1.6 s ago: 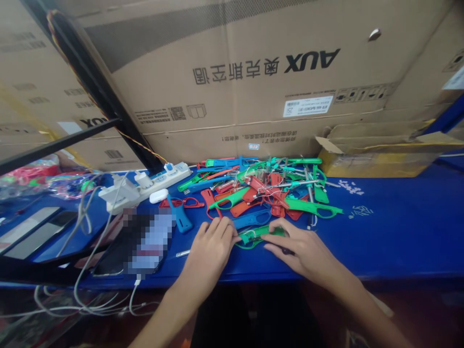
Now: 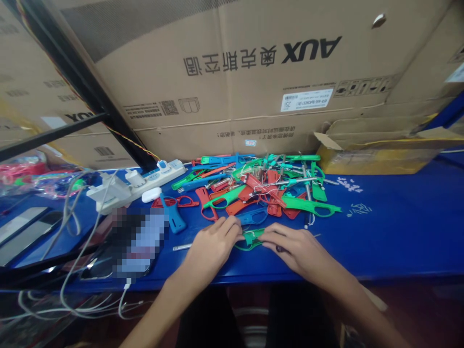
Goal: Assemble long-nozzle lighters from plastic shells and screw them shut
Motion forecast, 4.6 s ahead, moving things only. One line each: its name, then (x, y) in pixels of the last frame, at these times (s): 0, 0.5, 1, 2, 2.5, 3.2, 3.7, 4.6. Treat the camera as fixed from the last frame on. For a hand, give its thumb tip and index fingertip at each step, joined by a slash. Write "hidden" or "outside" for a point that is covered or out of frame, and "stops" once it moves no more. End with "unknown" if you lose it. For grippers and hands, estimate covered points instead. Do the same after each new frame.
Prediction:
left hand: (243, 234)/(239, 236) (243, 236)/(239, 238) (242, 236)/(239, 239) (239, 236)/(236, 240) (245, 235)/(238, 236) (242, 235)/(242, 237) (241, 240)/(248, 230) (240, 253)/(242, 232)

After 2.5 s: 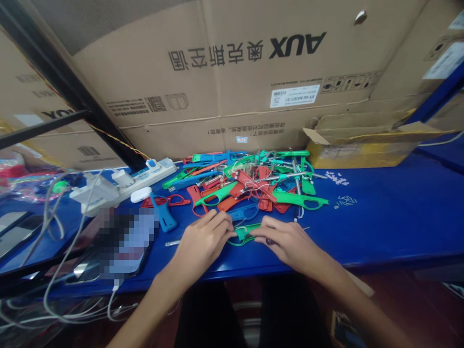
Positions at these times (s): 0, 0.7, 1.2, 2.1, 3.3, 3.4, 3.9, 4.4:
left hand: (236, 231)/(230, 232) (233, 231)/(234, 232) (233, 236)/(239, 226) (231, 248)/(233, 228) (234, 249)/(233, 231) (234, 249)/(234, 233) (240, 245)/(239, 229) (214, 179)/(214, 181)
right hand: (258, 240)/(249, 237) (258, 239)/(249, 236) (261, 240)/(243, 234) (256, 247)/(248, 235) (252, 247)/(247, 236) stops

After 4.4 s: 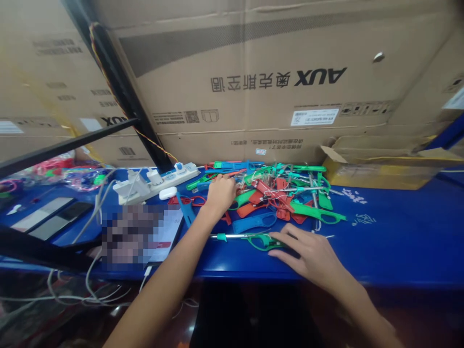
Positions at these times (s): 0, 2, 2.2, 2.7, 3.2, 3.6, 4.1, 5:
small purple-handled screwdriver: hidden hidden (378, 205) (304, 262) (278, 248) (282, 248) (284, 249) (287, 244)
translucent lighter gas tank: hidden (230, 227) (234, 230) (244, 245) (247, 250) (251, 251) (254, 252) (259, 249)
tiny white plastic ring: hidden hidden (352, 195) (275, 247) (259, 250) (261, 251) (263, 252) (267, 249)
left hand: (235, 185)/(234, 187) (238, 227)/(235, 225) (242, 228)/(241, 225) (251, 251)/(253, 244) (249, 256)/(259, 251) (250, 256)/(262, 250) (251, 257)/(264, 250) (254, 255)/(268, 246)

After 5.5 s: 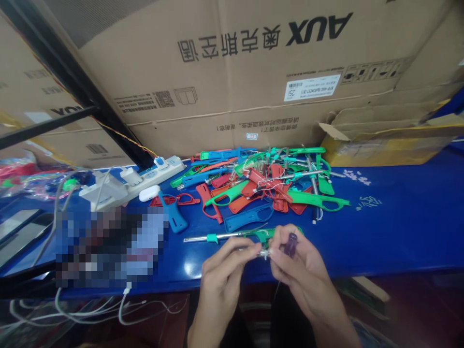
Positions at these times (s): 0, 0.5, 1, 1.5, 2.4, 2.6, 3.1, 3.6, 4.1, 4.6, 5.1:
small purple-handled screwdriver: (289, 247) (288, 249) (287, 251) (282, 255) (284, 253) (285, 252) (284, 248) (278, 247) (278, 249) (275, 251) (277, 254)
translucent lighter gas tank: (256, 253) (258, 254) (255, 255) (252, 261) (254, 257) (254, 256) (254, 253) (249, 251) (249, 255) (248, 257) (247, 259)
tiny white plastic ring: (265, 253) (265, 255) (263, 255) (261, 260) (262, 257) (263, 256) (264, 256) (258, 253) (258, 256) (257, 260) (257, 263)
left hand: (247, 257)/(265, 250) (246, 259)/(265, 252) (248, 260)/(266, 251) (248, 264)/(263, 256) (245, 263)/(264, 250) (245, 262)/(264, 250) (240, 264)/(263, 249) (239, 260)/(259, 246) (242, 262)/(255, 250) (241, 263)/(256, 256) (243, 264)/(263, 258)
right hand: (274, 245)/(281, 248) (273, 246)/(280, 253) (271, 248)/(277, 253) (268, 259)/(266, 254) (269, 251)/(271, 255) (269, 250)/(274, 256) (267, 248)/(277, 254) (263, 245)/(261, 248) (260, 249)/(263, 259) (257, 257)/(262, 265) (259, 258)/(264, 267)

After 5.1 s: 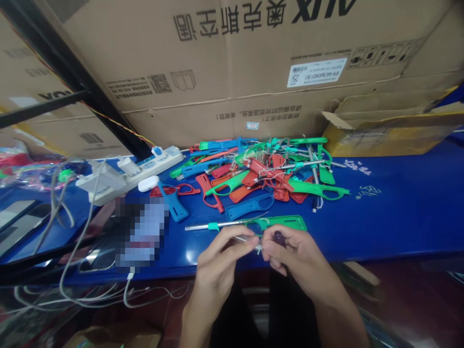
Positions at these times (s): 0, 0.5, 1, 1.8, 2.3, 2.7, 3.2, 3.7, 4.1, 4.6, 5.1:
green lighter shell with metal nozzle: (270, 223) (270, 223) (270, 223) (274, 224) (266, 228) stops
small purple-handled screwdriver: (278, 239) (283, 232) (301, 239) (328, 249) (317, 250) (309, 243) (303, 239) (305, 240) (304, 239) (301, 241) (300, 242)
translucent lighter gas tank: (249, 244) (247, 242) (276, 229) (299, 238) (291, 243) (281, 234) (278, 227) (280, 227) stops
tiny white plastic ring: (259, 247) (254, 243) (275, 222) (286, 237) (277, 241) (268, 233) (269, 223) (271, 225) (271, 225) (269, 226) (271, 231)
left hand: (245, 249)/(265, 243) (239, 245)/(252, 233) (272, 243)/(286, 220) (262, 214)/(259, 216) (258, 214)/(259, 219) (258, 225)/(262, 229) (258, 227)/(266, 222) (260, 227)/(272, 222) (261, 229)/(271, 228) (262, 230)/(269, 231) (265, 232)/(271, 235)
right hand: (260, 243)/(265, 251) (270, 230)/(259, 234) (278, 234)/(276, 229) (297, 242)/(288, 238) (288, 246)/(279, 238) (278, 240)/(270, 236) (280, 231)/(274, 226) (284, 231)/(276, 226) (282, 231)/(276, 226) (281, 233)/(274, 228) (282, 233)/(272, 230)

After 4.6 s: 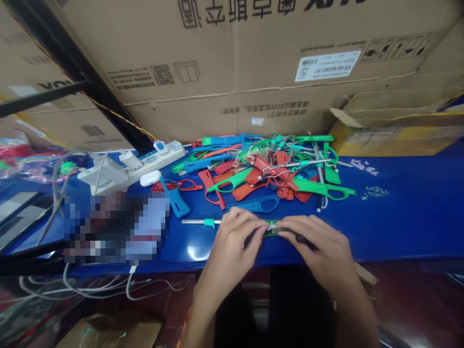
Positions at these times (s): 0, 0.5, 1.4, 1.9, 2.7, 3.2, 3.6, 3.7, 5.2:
green lighter shell half: (323, 189) (323, 189) (323, 189) (323, 189) (323, 189) (323, 189) (323, 189) (323, 189) (280, 218)
small purple-handled screwdriver: (304, 241) (304, 242) (303, 231) hidden hidden hidden (320, 236) (333, 227) (331, 225)
translucent lighter gas tank: (281, 228) (282, 229) (282, 216) (285, 219) (285, 224) (286, 221) (288, 223) (289, 224) hidden
tiny white plastic ring: (273, 225) (275, 229) (274, 212) (277, 216) hidden hidden hidden hidden hidden
left hand: (266, 229)/(272, 230) (268, 230)/(275, 234) (256, 232)/(255, 217) (258, 234)/(259, 220) (262, 236)/(258, 223) (261, 235)/(257, 222) (261, 236)/(255, 214) (260, 234)/(253, 209) (243, 224)/(246, 210)
right hand: (285, 232)/(277, 227) (286, 232)/(275, 229) (283, 220)/(277, 212) (290, 219)/(281, 214) (288, 232)/(278, 218) (283, 234)/(276, 226) (297, 224)/(290, 211) (310, 211)/(303, 201) (305, 229)/(307, 213)

